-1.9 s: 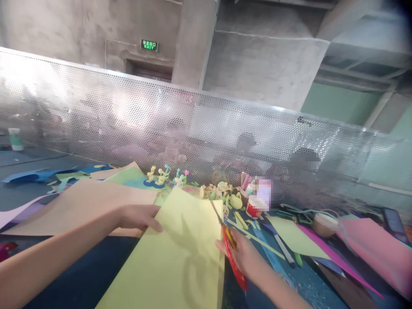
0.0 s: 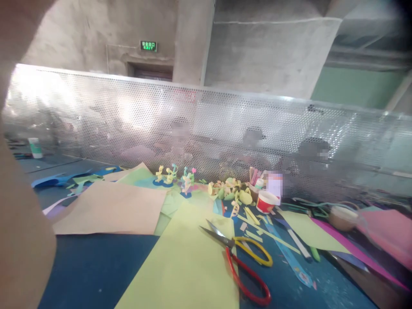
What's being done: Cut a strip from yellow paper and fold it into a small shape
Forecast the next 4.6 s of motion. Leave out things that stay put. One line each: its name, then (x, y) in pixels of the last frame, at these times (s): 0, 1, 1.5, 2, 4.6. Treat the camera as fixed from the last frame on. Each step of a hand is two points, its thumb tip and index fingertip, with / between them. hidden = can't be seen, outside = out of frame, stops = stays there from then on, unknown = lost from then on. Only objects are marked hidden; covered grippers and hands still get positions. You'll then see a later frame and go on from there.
large yellow paper sheet: (187, 262) (187, 262) (187, 262) (187, 262) (175, 189)
scissors with red and yellow handles: (236, 249) (236, 249) (236, 249) (236, 249) (248, 249)

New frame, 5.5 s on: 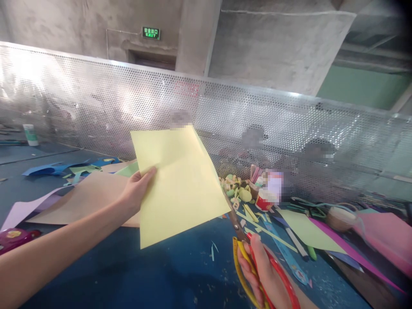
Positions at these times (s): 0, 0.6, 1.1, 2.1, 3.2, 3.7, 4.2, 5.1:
large yellow paper sheet: (177, 183) (187, 186) (190, 187) (193, 191) (199, 204) (201, 203) (201, 202) (203, 211)
scissors with red and yellow handles: (246, 245) (245, 237) (250, 237) hidden (254, 234) stops
left hand: (159, 171)/(159, 171) (168, 179)/(171, 173) (168, 181)/(173, 174) (170, 182)/(175, 176) (175, 189)/(183, 184) (176, 188)/(184, 183) (176, 188)/(184, 182) (181, 195)/(190, 194)
right hand: (232, 253)/(227, 256) (239, 232)/(251, 265) (258, 226)/(250, 260) unknown

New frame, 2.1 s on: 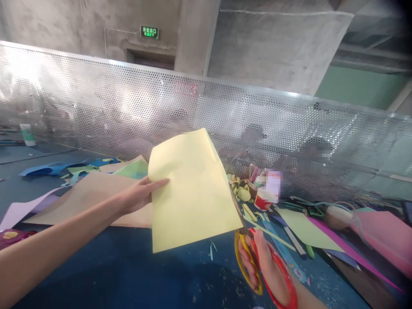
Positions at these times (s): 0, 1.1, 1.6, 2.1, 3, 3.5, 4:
large yellow paper sheet: (192, 191) (197, 204) (199, 202) (199, 201) (202, 210) stops
left hand: (168, 182)/(173, 176) (174, 189)/(181, 184) (174, 188)/(182, 182) (175, 188)/(182, 182) (179, 195)/(188, 193) stops

